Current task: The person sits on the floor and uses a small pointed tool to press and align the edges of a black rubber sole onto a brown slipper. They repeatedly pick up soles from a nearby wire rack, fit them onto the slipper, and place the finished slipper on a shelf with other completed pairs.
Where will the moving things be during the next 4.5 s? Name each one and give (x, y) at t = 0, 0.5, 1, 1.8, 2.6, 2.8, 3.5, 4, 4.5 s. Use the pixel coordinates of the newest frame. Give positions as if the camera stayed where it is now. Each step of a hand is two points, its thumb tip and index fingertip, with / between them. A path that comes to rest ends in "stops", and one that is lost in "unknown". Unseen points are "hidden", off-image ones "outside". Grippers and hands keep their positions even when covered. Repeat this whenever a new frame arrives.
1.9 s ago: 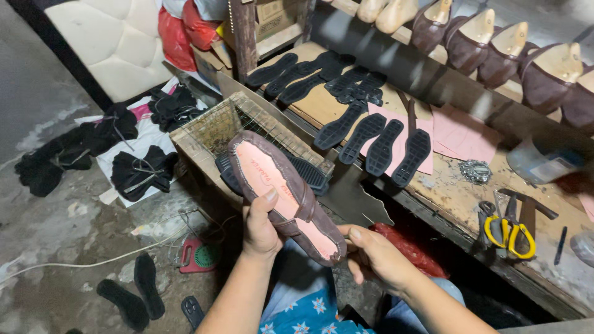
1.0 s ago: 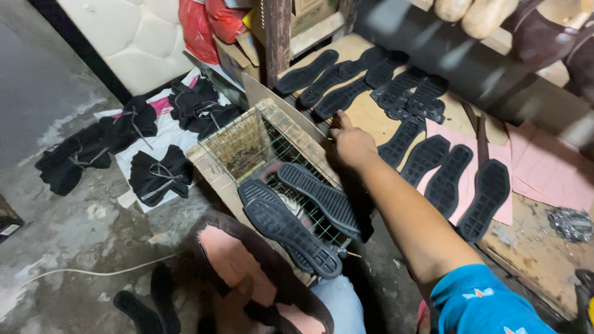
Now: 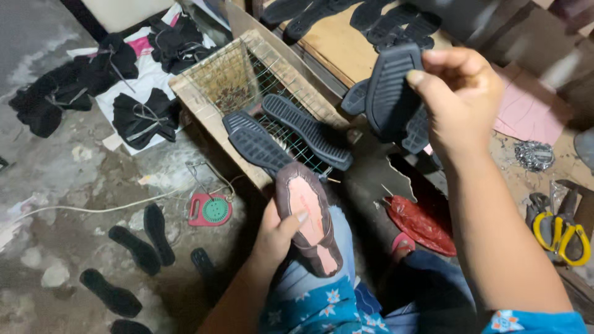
brown slipper: (308, 218) (318, 233) (314, 216) (327, 233) (316, 222) (319, 221) (307, 228) (303, 226) (303, 218)
black rubber sole: (393, 93) (332, 238) (330, 213) (407, 235) (335, 238) (337, 243) (314, 205) (312, 211) (315, 212)
left hand: (301, 213)/(303, 188) (309, 200)/(328, 181) (303, 188)/(318, 173) (301, 193)/(320, 186) (305, 206)/(327, 189) (305, 212)/(326, 192) (304, 177)/(303, 166) (288, 168)/(292, 162) (326, 221)/(300, 186)
right hand: (420, 77)/(432, 61) (350, 207)/(351, 190) (325, 260)/(349, 215) (451, 240)/(398, 216) (325, 282)/(352, 242) (325, 285)/(357, 245) (338, 263)/(355, 228) (335, 279)/(348, 247) (332, 282)/(348, 250)

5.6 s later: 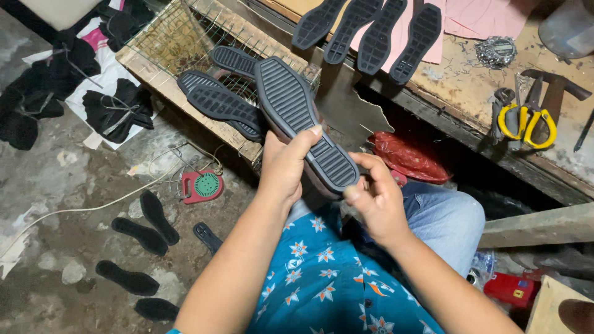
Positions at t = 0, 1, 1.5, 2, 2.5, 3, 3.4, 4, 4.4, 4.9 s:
brown slipper: (302, 137) (323, 126) (312, 132) (311, 136) (339, 150) (337, 151) (307, 125) (307, 127) (310, 125) (318, 132)
black rubber sole: (305, 125) (303, 123) (332, 127) (332, 134) (354, 169) (352, 172) (304, 111) (310, 117) (307, 117) (299, 127)
thin yellow pointed tool: hidden hidden (360, 170) (358, 173) hidden hidden hidden hidden hidden (372, 178)
left hand: (316, 131)/(313, 117) (326, 166)/(314, 119) (355, 177)/(307, 129) (351, 183)/(316, 136) (355, 217)/(331, 143) (355, 216)/(337, 143) (319, 122)/(322, 109) (328, 125)/(325, 121) (321, 130)/(322, 113) (320, 165)/(309, 117)
right hand: (347, 185)/(349, 156) (336, 216)/(350, 173) (326, 182)/(352, 147) (327, 186)/(345, 158) (380, 143)/(391, 108) (380, 143)/(394, 110) (364, 170)/(357, 151) (341, 183)/(348, 153) (353, 188)/(353, 158) (377, 191)/(372, 173)

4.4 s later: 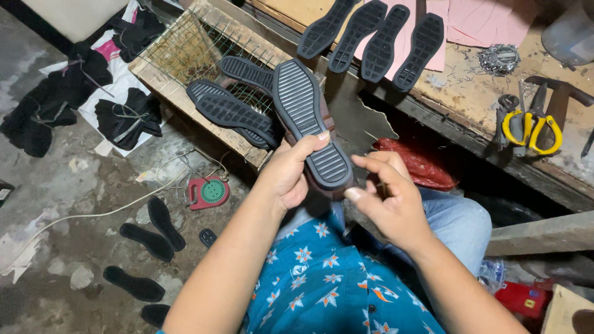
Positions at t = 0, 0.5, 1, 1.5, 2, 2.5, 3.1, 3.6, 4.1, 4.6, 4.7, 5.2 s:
brown slipper: (314, 132) (322, 138) (324, 145) (325, 144) (322, 140) (305, 141) (303, 140) (299, 139) (291, 136) (289, 134) (291, 135) (300, 130)
black rubber sole: (311, 123) (303, 133) (312, 139) (309, 140) (304, 134) (304, 132) (304, 131) (305, 128) (302, 125) (304, 127) (304, 126) (320, 123)
thin yellow pointed tool: hidden (374, 182) (363, 183) (371, 191) (367, 192) (380, 183) (377, 189) (361, 195) (346, 195) (330, 187) (349, 195) (335, 180)
left hand: (324, 136)/(325, 120) (324, 170)/(313, 124) (332, 180)/(320, 128) (330, 180)/(318, 130) (326, 169)/(314, 124) (321, 149)/(317, 124) (323, 145)/(319, 129) (325, 144)/(307, 131) (329, 145)/(292, 125) (331, 150)/(295, 130) (332, 152)/(297, 130) (344, 166)/(303, 129)
right hand: (356, 193)/(356, 164) (379, 196)/(375, 178) (365, 194)/(362, 175) (372, 195)/(367, 184) (366, 195)/(362, 188) (373, 184)/(370, 184) (370, 189)/(366, 188) (359, 197)/(355, 192) (340, 198)/(341, 188) (333, 200)/(329, 186) (348, 198)/(344, 187) (341, 194)/(337, 181)

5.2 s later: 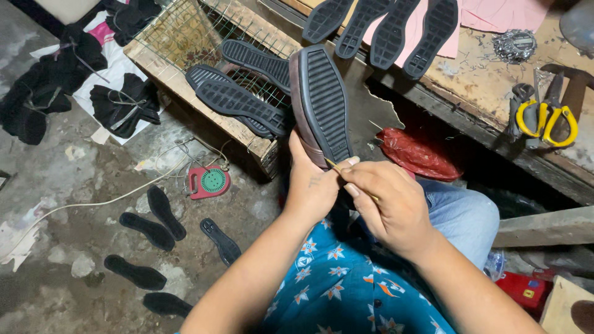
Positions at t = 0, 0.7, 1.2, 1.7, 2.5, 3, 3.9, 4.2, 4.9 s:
brown slipper: (306, 121) (319, 123) (332, 143) (326, 144) (324, 160) (323, 166) (327, 170) (329, 171) (338, 172)
black rubber sole: (328, 113) (343, 117) (323, 139) (323, 141) (333, 168) (323, 192) (328, 188) (328, 189) (334, 192)
thin yellow pointed tool: (345, 174) (347, 168) (382, 172) (369, 172) (370, 147) (363, 174) (366, 181) (369, 180) (377, 176)
left hand: (353, 159)/(310, 119) (356, 170)/(309, 121) (343, 177)/(332, 132) (344, 180)/(328, 134) (336, 205)/(324, 145) (341, 177)/(332, 134) (346, 164)/(340, 138) (349, 169)/(343, 141) (357, 174)/(356, 147)
right hand: (351, 189)/(347, 176) (349, 185)/(349, 171) (380, 180)/(381, 167) (363, 178)/(365, 165) (344, 154)/(343, 127) (338, 190)/(340, 151) (338, 194)/(348, 157) (409, 175)/(394, 161) (378, 185)/(374, 171)

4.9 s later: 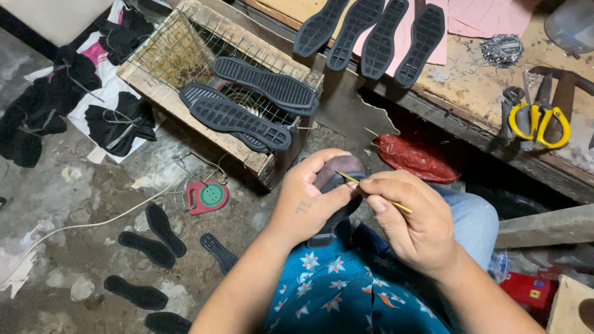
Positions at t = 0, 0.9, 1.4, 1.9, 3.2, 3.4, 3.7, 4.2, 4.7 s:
brown slipper: (334, 187) (327, 186) (322, 184) (325, 186) (305, 184) (303, 185) (298, 185) (292, 185) (289, 184)
black rubber sole: (331, 208) (328, 206) (323, 204) (326, 207) (305, 204) (301, 203) (295, 200) (287, 199) (282, 198)
thin yellow pointed tool: (373, 191) (379, 189) (377, 189) (365, 191) (336, 196) (334, 198) (329, 204) (321, 207) (315, 203)
left hand: (353, 189)/(351, 161) (348, 186)/(342, 158) (340, 183)/(332, 157) (340, 187)/(335, 159) (304, 181)/(296, 156) (300, 179)/(293, 155) (288, 176)/(280, 152) (274, 172)/(267, 152) (268, 172)/(262, 153)
right hand: (374, 200)/(370, 186) (378, 196)/(374, 184) (376, 196)/(372, 184) (365, 200)/(359, 186) (334, 212)/(331, 193) (331, 214)/(328, 196) (331, 225)/(327, 207) (324, 230)/(320, 212) (320, 227)/(315, 206)

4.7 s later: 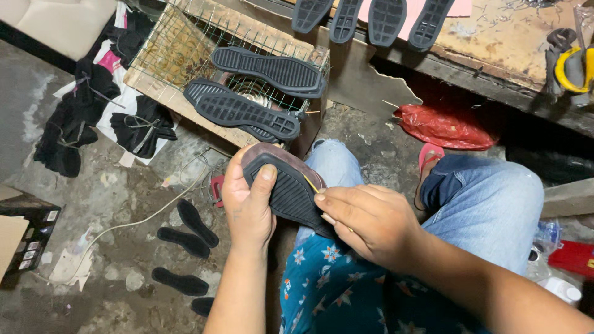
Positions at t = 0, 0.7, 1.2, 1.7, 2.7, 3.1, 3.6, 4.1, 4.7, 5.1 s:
brown slipper: (295, 178) (294, 177) (295, 176) (297, 176) (396, 161) (398, 178) (401, 179) stops
black rubber sole: (290, 193) (285, 189) (285, 188) (285, 185) (393, 151) (397, 163) (402, 165) (404, 164) (408, 175) (410, 187)
thin yellow pointed tool: (322, 197) (328, 204) (327, 209) (330, 206) (455, 130) (466, 148) hidden hidden (473, 169) (469, 179)
left hand: (271, 168)/(264, 148) (260, 159)/(257, 144) (259, 157)/(257, 142) (260, 153)/(258, 138) (375, 194)/(346, 137) (359, 196)/(349, 149) (365, 187)/(364, 160) (366, 185)/(365, 157) (376, 199)/(369, 180) (369, 198)/(370, 169)
right hand: (330, 221)/(321, 201) (337, 227)/(328, 212) (338, 229)/(326, 214) (342, 225)/(330, 212) (419, 139)/(436, 116) (441, 151)/(442, 156) (444, 159)/(451, 169) (445, 158)/(450, 167) (447, 172)/(449, 162) (440, 186)/(447, 163)

